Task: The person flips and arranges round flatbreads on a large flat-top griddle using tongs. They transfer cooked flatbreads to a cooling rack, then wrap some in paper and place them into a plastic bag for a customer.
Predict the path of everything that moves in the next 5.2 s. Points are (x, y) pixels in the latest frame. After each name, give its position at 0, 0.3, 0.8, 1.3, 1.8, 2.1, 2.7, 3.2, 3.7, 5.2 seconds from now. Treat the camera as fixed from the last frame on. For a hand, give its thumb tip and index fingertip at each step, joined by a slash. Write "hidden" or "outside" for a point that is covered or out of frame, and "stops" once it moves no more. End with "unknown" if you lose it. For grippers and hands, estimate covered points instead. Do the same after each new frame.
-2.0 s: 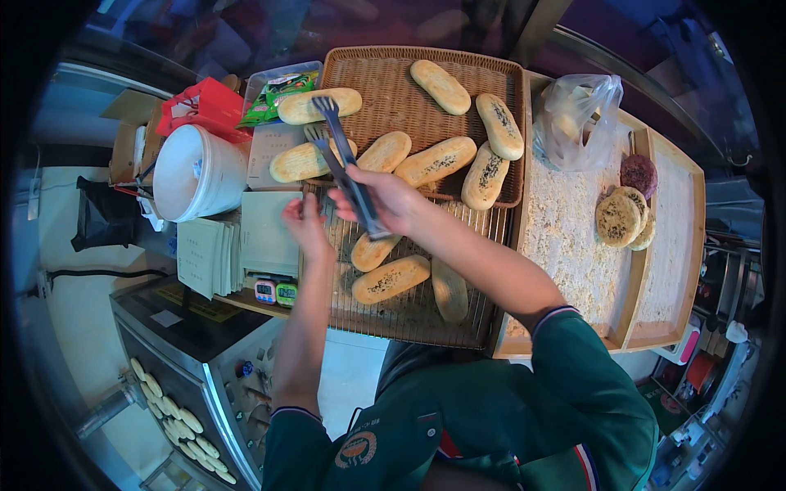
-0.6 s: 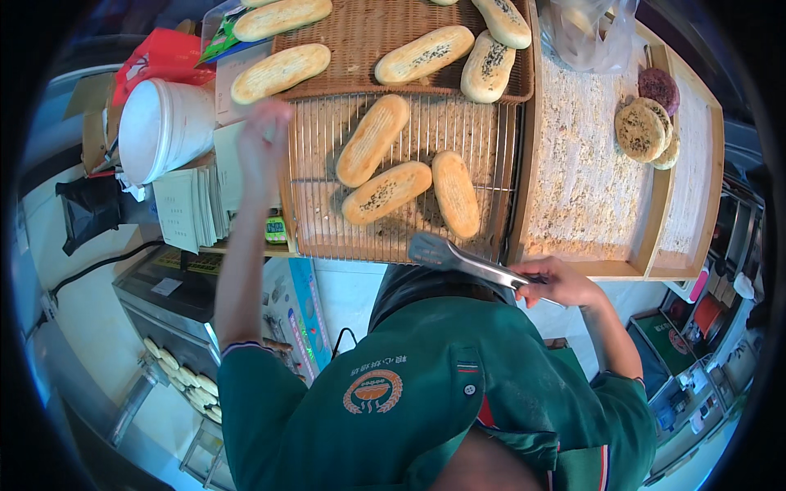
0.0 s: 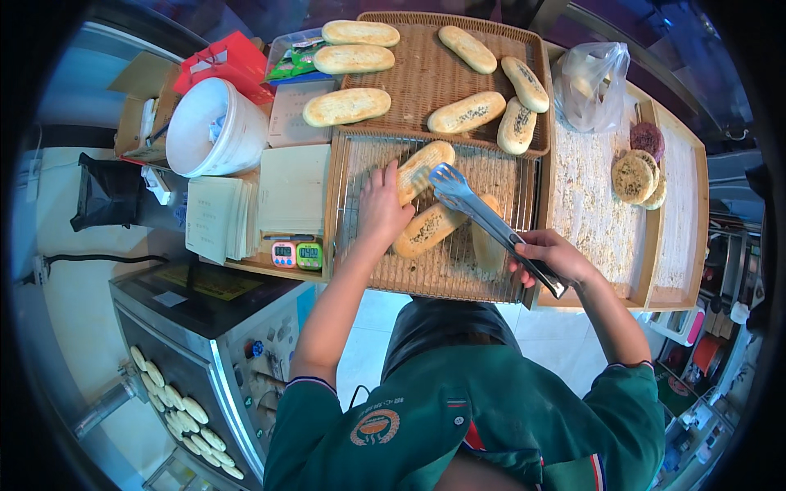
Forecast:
metal tongs: (497, 228) (463, 217) (439, 179) (442, 211) (501, 304) (541, 176) (529, 118) (541, 131) (595, 136) (528, 304)
plain oblong flatbread: (346, 107) (346, 107) (346, 90) (350, 82) stops
plain oblong flatbread: (420, 171) (418, 170) (396, 131) (358, 112) stops
sesame-topped oblong flatbread: (431, 227) (431, 227) (431, 227) (431, 227) (435, 224) (410, 184) (391, 127) (398, 123) (405, 119) (405, 119)
sesame-topped oblong flatbread: (467, 113) (467, 113) (467, 113) (467, 113) (467, 113) (467, 113) (467, 113) (467, 114) (453, 120) (447, 127)
plain oblong flatbread: (488, 236) (488, 236) (488, 236) (488, 236) (488, 236) (488, 236) (488, 236) (488, 236) (488, 236) (499, 216)
left hand: (406, 204)/(391, 162) (396, 197)/(382, 154) (320, 91)/(321, 95) (303, 136)/(303, 137) (422, 250)/(403, 218) (404, 213)/(378, 183) (449, 123)/(440, 98) (461, 104)/(446, 104) (463, 154)/(445, 140) (457, 201)/(472, 172)
right hand: (516, 245)/(509, 252) (486, 231)/(474, 238) (461, 195)/(448, 200) (484, 243)/(468, 242) (522, 334)/(512, 329) (577, 223)/(575, 196) (570, 137)/(546, 100) (585, 165)/(568, 119) (611, 155)/(608, 149) (549, 330)/(540, 326)

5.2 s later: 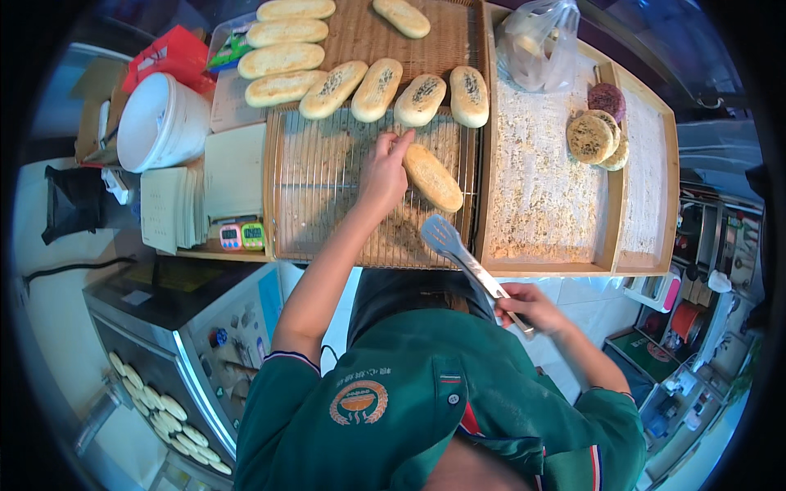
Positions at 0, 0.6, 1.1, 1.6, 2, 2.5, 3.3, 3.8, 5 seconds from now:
metal tongs: (476, 270) (442, 138) (361, 91) (273, 410) (253, 412) (248, 376) (313, 144) (308, 199) (210, 461)
plain oblong flatbread: (432, 177) (408, 63) hidden hidden hidden hidden hidden hidden hidden
round flatbread: hidden hidden (220, 468) (220, 468) (220, 468) (220, 468) (220, 468) (220, 468) (198, 463)
round flatbread: hidden hidden hidden (198, 458) (198, 458) (198, 458) (198, 458) (198, 458) (220, 473)
left hand: (393, 167)/(407, 136) (306, 271)/(302, 260) (344, 371)/(319, 363) (381, 428)/(384, 426) (383, 438)/(383, 438) (347, 426)/(344, 425) (349, 431)/(344, 431) (266, 482)/(262, 490) (222, 466)/(215, 468)
right hand: (501, 297)/(493, 293) (458, 172)/(447, 177) (369, 98)/(354, 106) (287, 417)/(285, 410) (283, 426)/(277, 412) (280, 394)/(270, 371) (334, 173)/(357, 150) (299, 220)/(328, 203) (212, 462)/(215, 462)

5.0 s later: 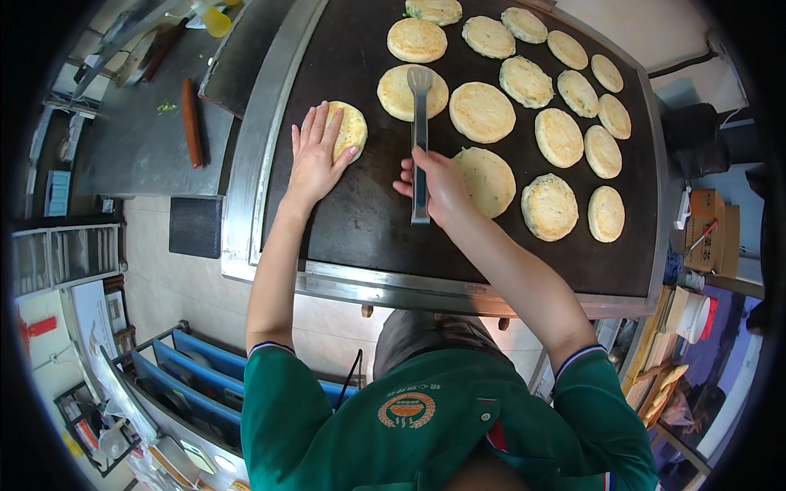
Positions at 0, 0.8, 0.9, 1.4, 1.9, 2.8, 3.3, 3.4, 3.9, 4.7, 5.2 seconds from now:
metal tongs: (420, 145) (420, 228) (454, 253) (567, 211) (637, 253) (644, 239) (645, 230) (643, 227) (651, 238) (653, 201) (621, 103)
round flatbread: (340, 131) (393, 154) stops
round flatbread: (614, 115) (614, 115) (614, 115) (614, 115) (614, 115) (614, 115) (614, 115) (614, 115) (614, 115) (614, 115) (600, 107)
round scallion flatbread: (526, 81) (526, 81) (526, 81) (526, 81) (526, 81) (526, 81) (496, 68) stops
round scallion flatbread: (577, 93) (577, 93) (577, 93) (577, 93) (577, 93) (577, 93) (577, 93) (577, 93) (550, 77) stops
left hand: (355, 147)/(339, 110) (423, 110)/(420, 74) (414, 147)/(412, 103) (449, 187)/(456, 134) (534, 175)/(545, 132) (502, 47)/(482, 20) (526, 98)/(533, 75) (557, 103)/(563, 77) (586, 109)/(585, 82) (591, 115)/(589, 85) (595, 121)/(589, 88)
right hand: (416, 152)/(413, 161) (439, 268)/(429, 270) (481, 289)/(468, 290) (587, 240)/(574, 242) (646, 282)/(633, 278) (655, 269)/(643, 266) (657, 258)/(644, 259) (656, 257)/(644, 257) (661, 268)/(648, 263) (665, 220)/(654, 221) (626, 107)/(619, 109)

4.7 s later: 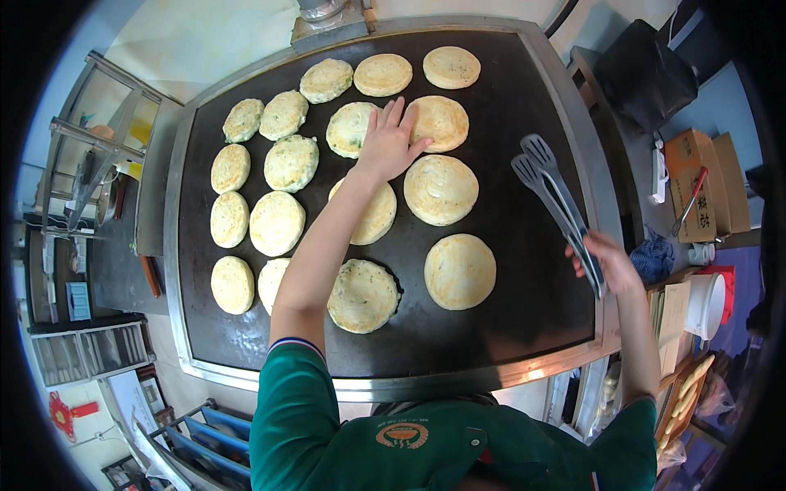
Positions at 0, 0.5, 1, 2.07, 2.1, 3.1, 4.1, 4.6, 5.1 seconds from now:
metal tongs: (561, 211) (481, 93) (487, 141) (541, 239) (527, 235) (529, 348) (502, 357) (527, 396) (577, 421)
round flatbread: (451, 68) (453, 56) (440, 102) (421, 122) stops
round flatbread: (437, 124) (444, 120) (445, 80) stops
round flatbread: (461, 271) (461, 271) (461, 271) (460, 267) (460, 265) (450, 220) (439, 193) (439, 193) (441, 175)
round flatbread: (441, 189) (441, 189) (441, 189) (441, 189) (441, 189) (503, 318) (448, 270) stops
left hand: (429, 140)/(414, 104) (445, 141)/(422, 105) (406, 133)/(402, 106) (470, 312)/(491, 271) (471, 317)/(494, 278) (473, 251)/(486, 207) (395, 303)/(400, 262) (401, 218)/(405, 181) (457, 181)/(443, 142)
right hand: (586, 234)/(573, 238) (488, 95)/(484, 102) (513, 154)/(507, 163) (576, 256)/(574, 266) (560, 251)/(559, 261) (552, 379)/(543, 364) (522, 377)/(512, 373) (524, 433)/(540, 416) (572, 454)/(587, 442)

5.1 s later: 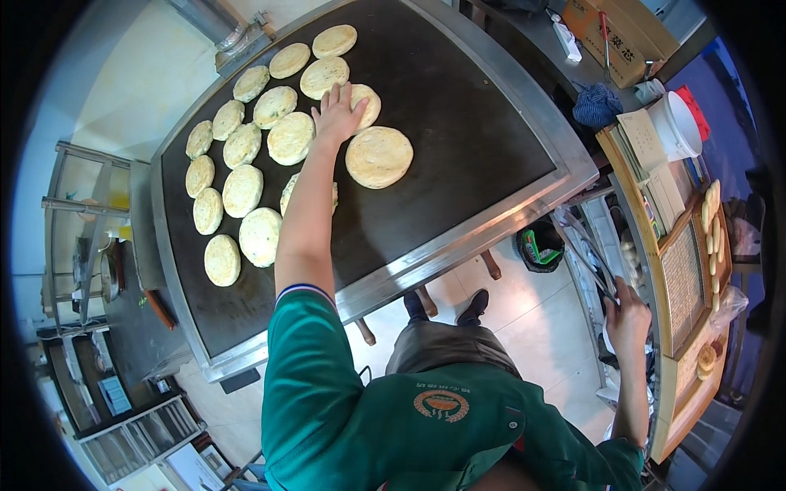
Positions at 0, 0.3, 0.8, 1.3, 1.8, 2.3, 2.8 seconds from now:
metal tongs: (589, 255) (607, 246) (630, 244) (673, 331) (675, 352) (689, 277) (703, 284)
left hand: (366, 101)/(347, 82) (340, 88)/(312, 80) (352, 67)/(341, 54) (659, 281)/(684, 254) (632, 375)/(644, 372) (637, 308)/(641, 298) (670, 267)/(666, 274)
right hand: (610, 301)/(618, 279) (622, 289)/(634, 262) (614, 292)/(630, 265) (646, 355)/(645, 342) (648, 371)/(652, 362) (669, 297)/(681, 290) (680, 295)/(688, 266)

